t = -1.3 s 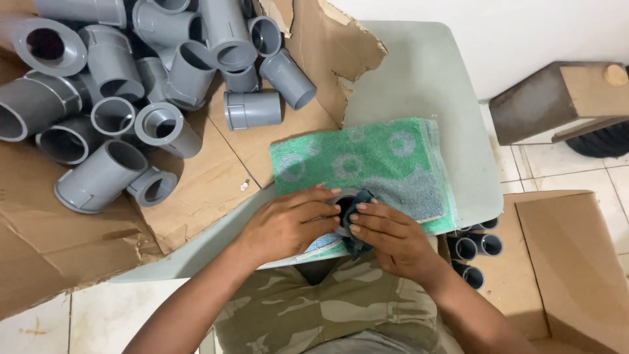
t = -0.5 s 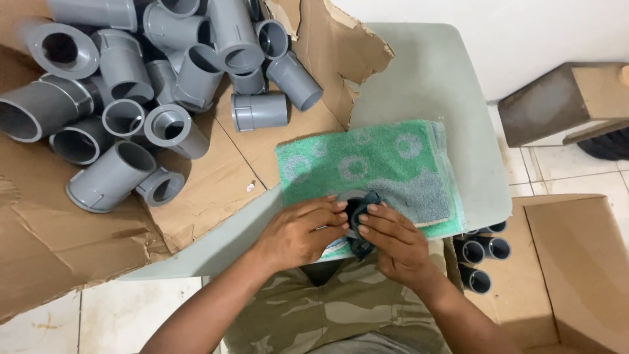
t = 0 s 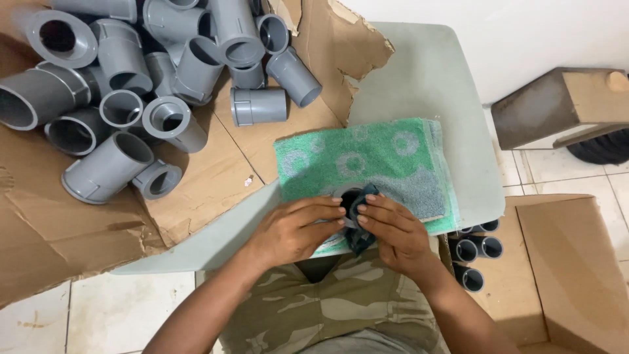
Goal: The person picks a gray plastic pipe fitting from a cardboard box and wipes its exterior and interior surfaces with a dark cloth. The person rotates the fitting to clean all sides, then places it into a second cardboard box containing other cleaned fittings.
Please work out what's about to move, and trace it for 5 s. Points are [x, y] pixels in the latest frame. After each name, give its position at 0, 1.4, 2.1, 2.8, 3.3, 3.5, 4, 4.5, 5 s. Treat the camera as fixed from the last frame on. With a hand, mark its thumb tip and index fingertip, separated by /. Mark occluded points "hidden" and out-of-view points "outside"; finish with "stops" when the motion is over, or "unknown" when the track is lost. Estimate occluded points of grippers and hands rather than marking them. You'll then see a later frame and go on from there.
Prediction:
dark blue cloth: [363, 218] [365, 214] [362, 213] [364, 218] [365, 218] [365, 215] [365, 208] [367, 207] [367, 203]
left hand: [340, 228]/[345, 227] [353, 230]/[354, 230] [354, 225]/[355, 227] [348, 225]/[349, 226] [338, 218]/[343, 220] [348, 227]/[348, 232] [340, 216]/[342, 217] [345, 223]/[347, 214] [348, 230]/[344, 223]
right hand: [375, 226]/[356, 221] [369, 227]/[353, 222] [370, 226]/[353, 221] [372, 230]/[357, 223] [372, 231]/[355, 225] [368, 231]/[350, 222] [366, 233]/[346, 224] stops

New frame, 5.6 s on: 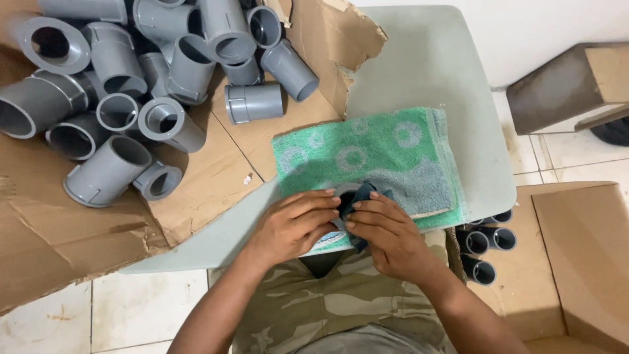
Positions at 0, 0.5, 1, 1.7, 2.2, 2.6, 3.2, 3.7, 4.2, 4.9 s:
dark blue cloth: [363, 202] [361, 202] [363, 200] [362, 200] [365, 200] [364, 194] [366, 201] [366, 200] [368, 199] [382, 206]
left hand: [340, 223]/[338, 216] [342, 228]/[341, 225] [347, 227]/[341, 227] [341, 226]/[338, 222] [334, 224]/[334, 203] [338, 226]/[330, 214] [341, 232]/[333, 221] [333, 226]/[330, 217] stops
right hand: [369, 233]/[344, 226] [359, 235]/[340, 225] [359, 234]/[341, 226] [359, 234]/[339, 226] [361, 237]/[338, 225] [338, 252]/[336, 212] [361, 242]/[349, 237] [345, 254]/[337, 229] [350, 260]/[341, 229] [370, 248]/[354, 236]

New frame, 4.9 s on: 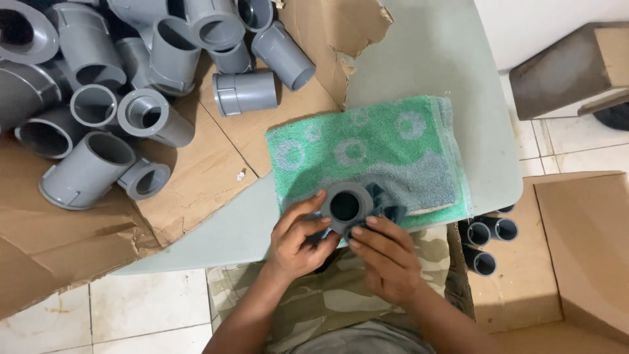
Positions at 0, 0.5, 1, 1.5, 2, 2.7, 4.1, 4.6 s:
gray plastic pipe fitting: [345, 206] [333, 208] [344, 211] [340, 210] [343, 216] [345, 214] [340, 224] [347, 222]
dark blue cloth: [383, 206] [394, 179] [393, 177] [371, 196] [363, 228] [357, 247] [345, 244] [350, 241]
left hand: [337, 229]/[325, 222] [332, 230]/[317, 225] [342, 238]/[323, 223] [341, 230]/[331, 214] [343, 233]/[332, 216] [340, 236]/[334, 227] [332, 238]/[329, 233] [342, 245]/[341, 237]
right hand: [371, 251]/[353, 238] [375, 218]/[367, 195] [374, 214]/[377, 186] [383, 223]/[370, 209] [360, 232]/[341, 218] [360, 247]/[350, 229] [350, 252]/[351, 233] [354, 249]/[349, 235]

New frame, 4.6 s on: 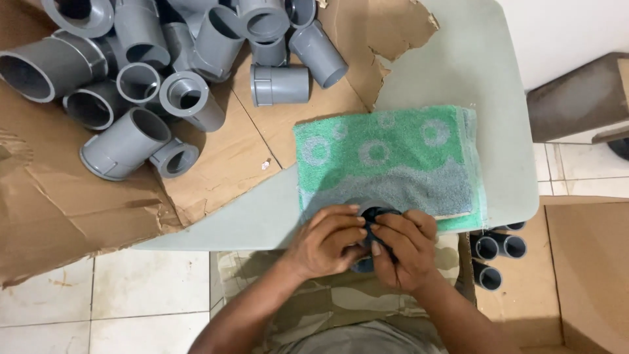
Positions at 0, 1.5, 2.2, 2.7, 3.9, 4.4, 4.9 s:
gray plastic pipe fitting: [371, 218] [369, 220] [374, 215] [369, 209] [449, 225] outside [622, 313]
dark blue cloth: [374, 236] [368, 238] [404, 181] [400, 188] stops
left hand: [364, 241]/[363, 233] [362, 240]/[368, 231] [374, 237]/[356, 218] [361, 245]/[352, 197] [426, 251]/[442, 233] [611, 307]/outside [591, 315]/[620, 310]
right hand: [377, 244]/[372, 231] [378, 242]/[368, 226] [419, 193]/[410, 179] [399, 222]/[383, 200] [456, 258]/[453, 234] [624, 322]/[626, 310] [603, 323]/[614, 315]

